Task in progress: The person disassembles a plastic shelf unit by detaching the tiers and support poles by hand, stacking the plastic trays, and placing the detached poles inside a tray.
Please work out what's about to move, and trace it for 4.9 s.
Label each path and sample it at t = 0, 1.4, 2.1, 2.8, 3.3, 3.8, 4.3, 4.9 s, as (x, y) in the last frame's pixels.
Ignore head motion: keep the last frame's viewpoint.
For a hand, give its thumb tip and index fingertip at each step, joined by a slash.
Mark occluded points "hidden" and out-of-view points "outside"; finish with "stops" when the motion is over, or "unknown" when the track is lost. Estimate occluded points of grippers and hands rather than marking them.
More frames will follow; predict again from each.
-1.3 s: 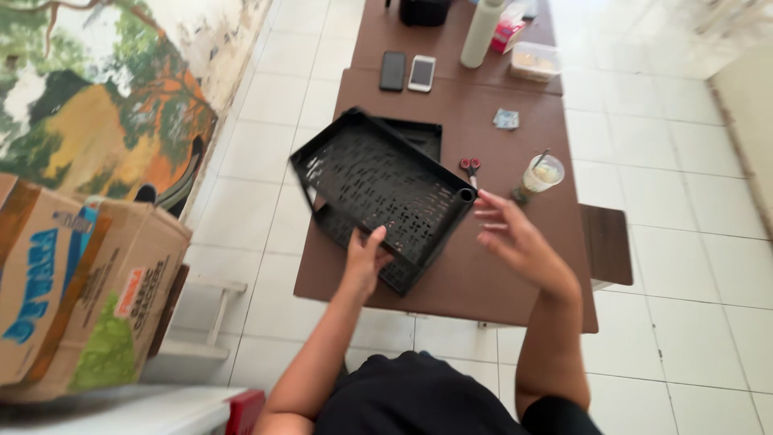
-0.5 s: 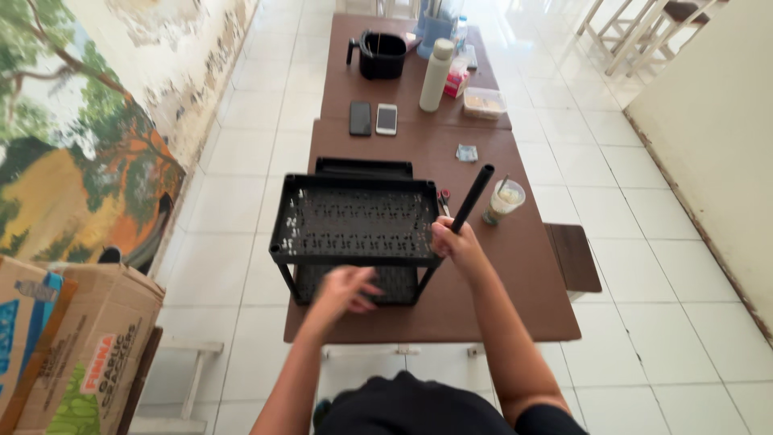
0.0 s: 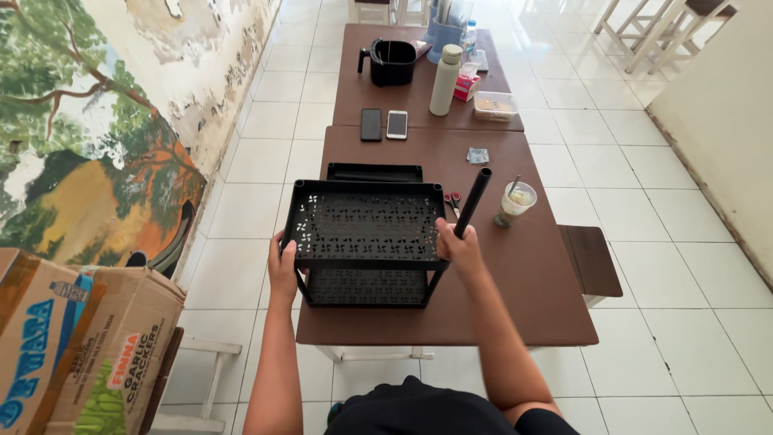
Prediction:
black perforated plastic tray: (366, 224) (373, 233) (370, 231) (371, 233) (368, 234) stops
black perforated plastic tray: (365, 285) (372, 290) (369, 291) (360, 292) (362, 293) (362, 298) (357, 295) (350, 297)
black plastic pole: (470, 208) (490, 208) (487, 203) (483, 217) (485, 220) (483, 222) (484, 222) (483, 236)
black plastic pole: (434, 283) (441, 282) (437, 280) (430, 286) (430, 290) (433, 292) (427, 292) (418, 300)
left hand: (292, 241)/(290, 230) (299, 263)/(298, 248) (298, 264)/(296, 248) (298, 261)/(295, 245) (298, 262)/(296, 246) (292, 267)/(291, 251) (297, 261)/(294, 244) (298, 260)/(294, 243)
right hand: (446, 219)/(453, 244) (457, 224)/(463, 241) (451, 226)/(460, 241) (451, 234)/(455, 245) (454, 233)/(463, 251) (457, 232)/(466, 257) (460, 231)/(457, 253) (465, 237)/(460, 263)

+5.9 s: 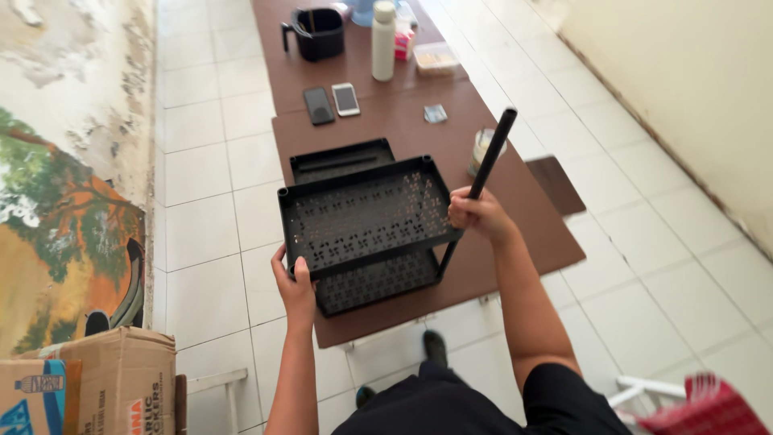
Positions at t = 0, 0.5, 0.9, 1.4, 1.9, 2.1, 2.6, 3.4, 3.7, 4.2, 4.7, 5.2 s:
black perforated plastic tray: (366, 217) (372, 217) (374, 216) (372, 220) (372, 228) (373, 228) (373, 221) (442, 196) (452, 221) (451, 216) (458, 212) (456, 234)
black perforated plastic tray: (377, 279) (389, 275) (389, 274) (387, 277) (391, 281) (396, 280) (396, 278) (305, 248) (331, 257) (331, 253) (331, 252) (336, 293)
black plastic pole: (488, 160) (487, 169) (504, 172) (531, 103) (414, 162) (377, 165) (374, 155) hidden hidden hidden hidden hidden
black plastic pole: hidden hidden hidden hidden hidden hidden (325, 293) (363, 207) (386, 217) (390, 216) (404, 227) (414, 277)
black plastic pole: hidden hidden hidden hidden hidden hidden hidden (348, 150) (371, 165) (370, 163) (373, 166) (371, 200)
black plastic pole: hidden hidden hidden hidden hidden hidden hidden (408, 241) (419, 254) (422, 247) (416, 246) (387, 266)
black plastic pole: (448, 256) (456, 250) (455, 248) (452, 254) (454, 259) (455, 258) (455, 254) (420, 300) (428, 313) (427, 307) (427, 307) (412, 325)
left hand: (300, 258)/(290, 244) (301, 268)/(293, 254) (299, 274)/(291, 256) (298, 274)/(290, 255) (296, 279)/(288, 260) (296, 278)/(291, 261) (297, 291)/(287, 274) (383, 199)/(376, 192) (407, 213)/(408, 203) (418, 203)/(409, 214) (425, 217)/(401, 195) (388, 205)/(375, 204)
right hand: (454, 199)/(469, 212) (461, 189)/(469, 213) (456, 208)/(463, 206) (496, 165)/(504, 186) (435, 178)/(430, 173) (405, 172)/(393, 162) (438, 141)/(432, 123) (435, 208)/(451, 149) (443, 203)/(453, 171) (451, 199)/(455, 171) (462, 208)/(468, 174) (497, 259)/(480, 201)

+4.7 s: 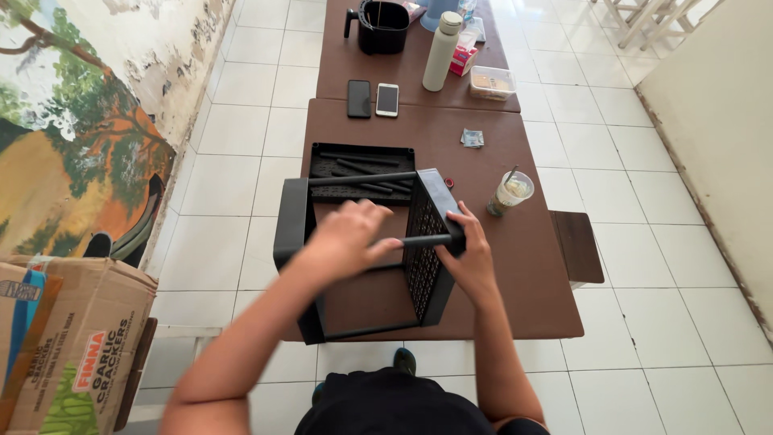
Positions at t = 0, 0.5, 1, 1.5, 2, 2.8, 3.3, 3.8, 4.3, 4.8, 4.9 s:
black perforated plastic tray: (431, 248) (432, 267) (438, 235) (416, 254) (420, 250) (419, 261) (429, 224) (424, 202) (432, 222) (432, 232) (430, 232)
black perforated plastic tray: (296, 248) (299, 286) (302, 222) (294, 261) (292, 268) (300, 279) (295, 244) (291, 243) (300, 248) (303, 254) (301, 257)
black plastic pole: (374, 245) (379, 295) (373, 300) (376, 339) (375, 336) (368, 299) (365, 280) (367, 245) (366, 249) (363, 254) (361, 253)
black plastic pole: (362, 179) (361, 209) (382, 205) (365, 271) (369, 287) (373, 323) (377, 316) (378, 302) (388, 312) (378, 316) (376, 317)
black plastic pole: (380, 267) (356, 276) (354, 239) (350, 193) (344, 193) (345, 197) (355, 156) (356, 222) (363, 257) (372, 276) (371, 279)
black plastic pole: (371, 330) (362, 341) (357, 299) (351, 250) (345, 243) (347, 239) (346, 198) (345, 154) (355, 176) (364, 189) (362, 191)
left hand: (395, 242)/(381, 214) (375, 219)/(365, 214) (403, 217)/(382, 209) (398, 277)/(375, 271) (393, 292)/(372, 292) (401, 328)/(387, 321) (390, 322)/(387, 310) (386, 300)/(388, 287) (420, 259)/(406, 249) (430, 275)/(412, 271) (428, 275)/(411, 274)
right hand: (436, 244)/(451, 214) (454, 305)/(456, 243) (443, 217)/(460, 190) (426, 264)/(434, 241) (440, 273)/(444, 246) (400, 231)/(427, 198) (417, 204)/(440, 182) (414, 238)/(436, 229) (425, 257)/(452, 240) (434, 270)/(441, 232) (436, 270)/(441, 233)

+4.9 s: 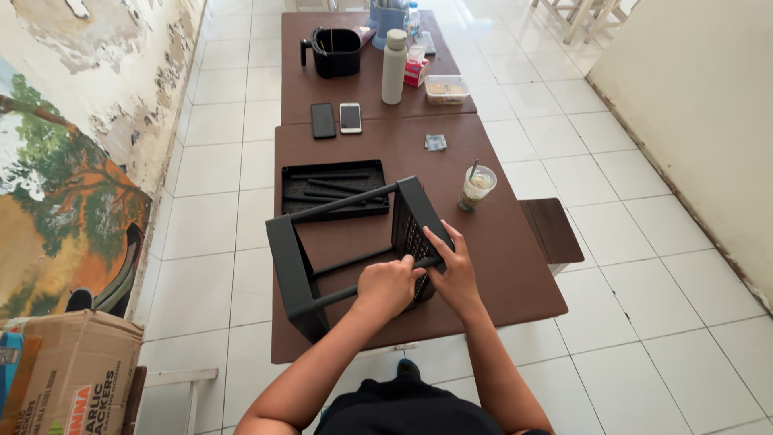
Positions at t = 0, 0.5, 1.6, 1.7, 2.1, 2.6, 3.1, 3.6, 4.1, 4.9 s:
black perforated plastic tray: (417, 230) (425, 246) (428, 251) (428, 250) (431, 256) (409, 257) (399, 270) (401, 259) (406, 232) (429, 210)
black perforated plastic tray: (295, 274) (292, 271) (291, 268) (290, 264) (289, 261) (272, 253) (263, 266) (262, 261) (272, 249) (274, 242)
black plastic pole: (353, 261) hidden (376, 260) (376, 258) (375, 257) hidden hidden hidden (317, 210) (338, 187)
black plastic pole: (378, 321) (368, 327) (376, 326) (375, 326) (374, 324) (364, 301) (352, 276) (356, 265) (357, 259) (348, 228)
black plastic pole: (367, 284) (380, 286) (383, 292) (381, 290) (378, 292) (358, 299) (348, 320) (355, 312) (357, 290) (343, 265)
black plastic pole: (344, 201) (348, 206) (347, 210) (347, 209) (348, 209) (338, 205) (325, 224) (326, 216) (334, 196) (346, 283)
left hand: (422, 271)/(405, 273) (394, 247)/(380, 225) (403, 194)/(397, 191) (403, 194)/(398, 192) (405, 198)/(400, 195) (398, 203)/(390, 201) (395, 224)/(384, 218) (392, 212)/(381, 207) (395, 197)/(382, 190) (402, 284)/(380, 279)
right hand: (428, 265)/(426, 228) (438, 223)/(438, 185) (408, 209)/(400, 185) (408, 208)/(402, 185) (411, 212)/(406, 187) (398, 213)/(403, 192) (390, 226)/(395, 209) (403, 216)/(406, 203) (402, 233)/(430, 192) (439, 232)/(460, 201)

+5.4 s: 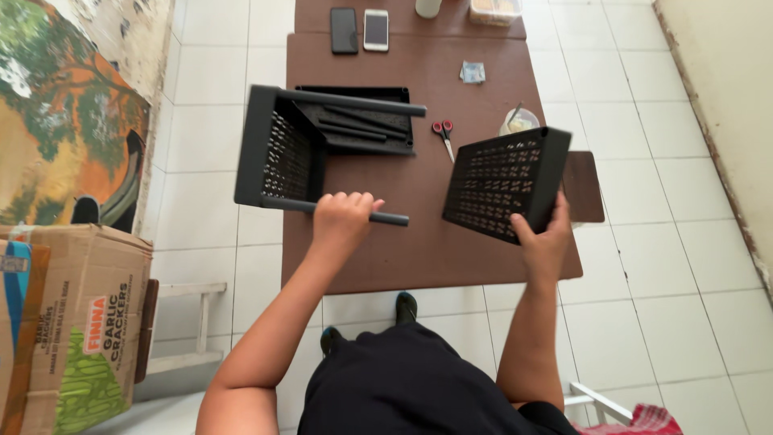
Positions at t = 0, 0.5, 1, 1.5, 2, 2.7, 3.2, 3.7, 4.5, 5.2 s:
black perforated plastic tray: (505, 184) (547, 218) (521, 231) stops
black perforated plastic tray: (280, 149) (282, 147) (282, 152) (288, 159) (296, 150) (279, 156) (283, 154) (283, 153) (284, 151) (280, 142)
black plastic pole: (353, 103) (349, 99) (350, 101) (374, 111) (385, 121) (360, 111) (367, 115) (363, 107) (366, 109) (356, 92)
black plastic pole: (368, 149) (373, 142) (371, 143) (362, 158) (359, 154) (337, 147) (338, 143) (338, 148) (338, 150) (331, 145)
black plastic pole: (336, 210) (335, 209) (338, 212) (358, 220) (365, 222) (370, 212) (375, 212) (378, 205) (386, 207) (384, 195)
left hand: (379, 201)/(364, 212) (378, 196)/(360, 213) (379, 198)/(366, 213) (354, 197)/(349, 177) (311, 165)/(280, 140) (302, 174)/(268, 154) (307, 175)/(268, 155) (306, 168)/(269, 152) stops
right hand: (515, 214)/(547, 185) (496, 238)/(523, 208) (464, 250)/(469, 221) (397, 232)/(381, 208) (346, 220)/(345, 210) (340, 222)/(342, 213) (335, 230)/(346, 224) (330, 216)/(346, 217) (329, 224)/(342, 218) (329, 207)/(340, 207)

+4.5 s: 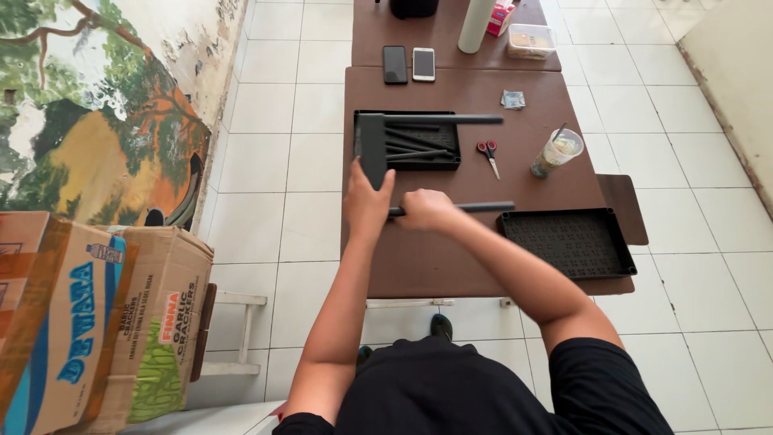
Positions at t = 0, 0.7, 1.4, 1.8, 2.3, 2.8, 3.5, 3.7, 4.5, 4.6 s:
black perforated plastic tray: (371, 155) (367, 148) (367, 139) (360, 152) (348, 149) (348, 146) (337, 167) (343, 158) (368, 186) (371, 191)
black plastic pole: (443, 118) (435, 105) (430, 92) (430, 99) (408, 95) (406, 94) (390, 93) (402, 95) (426, 117) (434, 125)
black plastic pole: (417, 153) (410, 150) (409, 139) (413, 153) (400, 155) (399, 157) (386, 155) (393, 151) (410, 182) (409, 187)
black plastic pole: hidden hidden hidden (391, 218) (388, 220) (406, 214) (409, 208) (409, 207) (439, 238) (440, 243)
black plastic pole: (451, 208) (452, 195) (453, 179) (456, 194) (439, 179) (437, 173) (431, 148) (438, 136) hidden hidden
left hand: (391, 170)/(357, 156) (389, 166)/(356, 152) (388, 153)/(353, 144) (380, 163)/(345, 158) (368, 158)/(335, 159) (367, 150)/(336, 155) (343, 153)/(312, 156) (354, 155)/(319, 152) (379, 173)/(343, 173) (384, 182)/(347, 182)
right hand: (399, 223)/(409, 219) (401, 207)/(410, 207) (398, 191)/(407, 192) (401, 214)/(401, 204) (386, 205)/(397, 200) (389, 189)/(389, 180) (426, 160)/(416, 144) (419, 138)/(400, 121) (400, 139)/(394, 108) (395, 141)/(389, 111)

